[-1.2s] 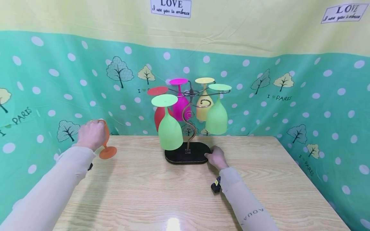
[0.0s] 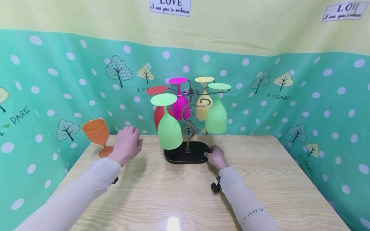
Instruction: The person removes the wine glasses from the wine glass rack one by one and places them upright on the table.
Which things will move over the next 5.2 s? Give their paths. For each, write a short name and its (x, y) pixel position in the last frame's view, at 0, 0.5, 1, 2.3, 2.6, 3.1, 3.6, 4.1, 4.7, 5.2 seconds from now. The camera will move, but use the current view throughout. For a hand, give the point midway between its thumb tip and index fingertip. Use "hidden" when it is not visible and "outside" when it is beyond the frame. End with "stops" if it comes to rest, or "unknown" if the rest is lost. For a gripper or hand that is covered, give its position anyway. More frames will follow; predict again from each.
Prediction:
left hand: (136, 140) (145, 148) (157, 152) (164, 155) stops
right hand: (206, 152) (206, 152) (206, 152) (206, 152) (206, 152) (207, 152) (223, 132) (238, 98) (224, 81) (213, 86)

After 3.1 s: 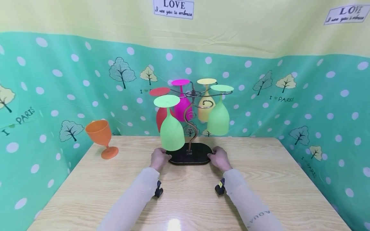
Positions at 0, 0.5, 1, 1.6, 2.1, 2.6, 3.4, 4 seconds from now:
right hand: (209, 153) (225, 133) (241, 100) (227, 82) (216, 88) (221, 89) (215, 90) (215, 86)

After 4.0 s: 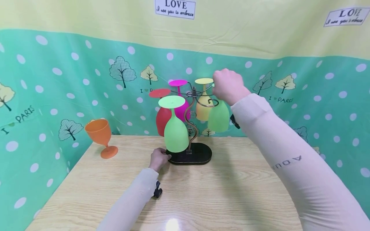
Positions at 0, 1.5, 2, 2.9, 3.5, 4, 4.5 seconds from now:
green plastic wine glass: (219, 114) (220, 118) (216, 121) (212, 124) (214, 113) (222, 114) (229, 118)
right hand: (216, 86) (231, 89) (226, 92) (221, 92) (222, 81) (231, 83) (240, 89)

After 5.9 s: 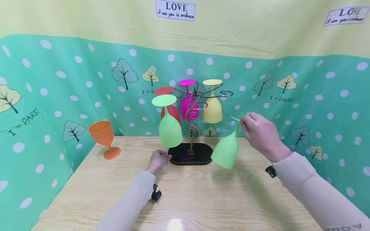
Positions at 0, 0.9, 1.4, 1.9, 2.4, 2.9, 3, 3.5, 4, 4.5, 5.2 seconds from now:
green plastic wine glass: (227, 148) (209, 162) (196, 166) (188, 165) (185, 165) (178, 164) (176, 163) (170, 161) (162, 157) (158, 156) (140, 143)
left hand: (166, 156) (174, 171) (182, 177) (180, 173) (177, 174) (169, 172) (167, 172) (160, 172) (154, 168) (150, 163) (134, 148)
right hand: (242, 123) (230, 145) (220, 153) (213, 157) (210, 161) (208, 160) (210, 158) stops

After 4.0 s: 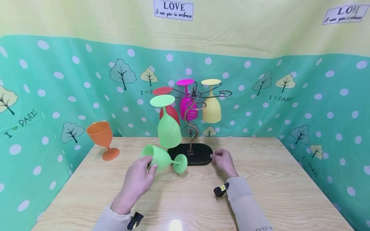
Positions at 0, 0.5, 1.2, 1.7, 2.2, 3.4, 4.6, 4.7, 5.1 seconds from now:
green plastic wine glass: (161, 158) (157, 157) (139, 143) (136, 137) (132, 136) (125, 137) stops
left hand: (152, 168) (149, 164) (132, 149) (130, 140) (127, 138) (128, 133) (154, 152) (155, 153) (159, 157)

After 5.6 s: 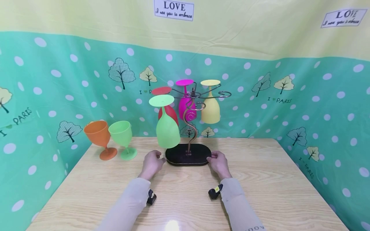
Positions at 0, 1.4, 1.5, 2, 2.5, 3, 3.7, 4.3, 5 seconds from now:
right hand: (208, 157) (208, 157) (208, 157) (208, 157) (222, 137) (236, 94) (206, 87) (198, 86) (206, 79)

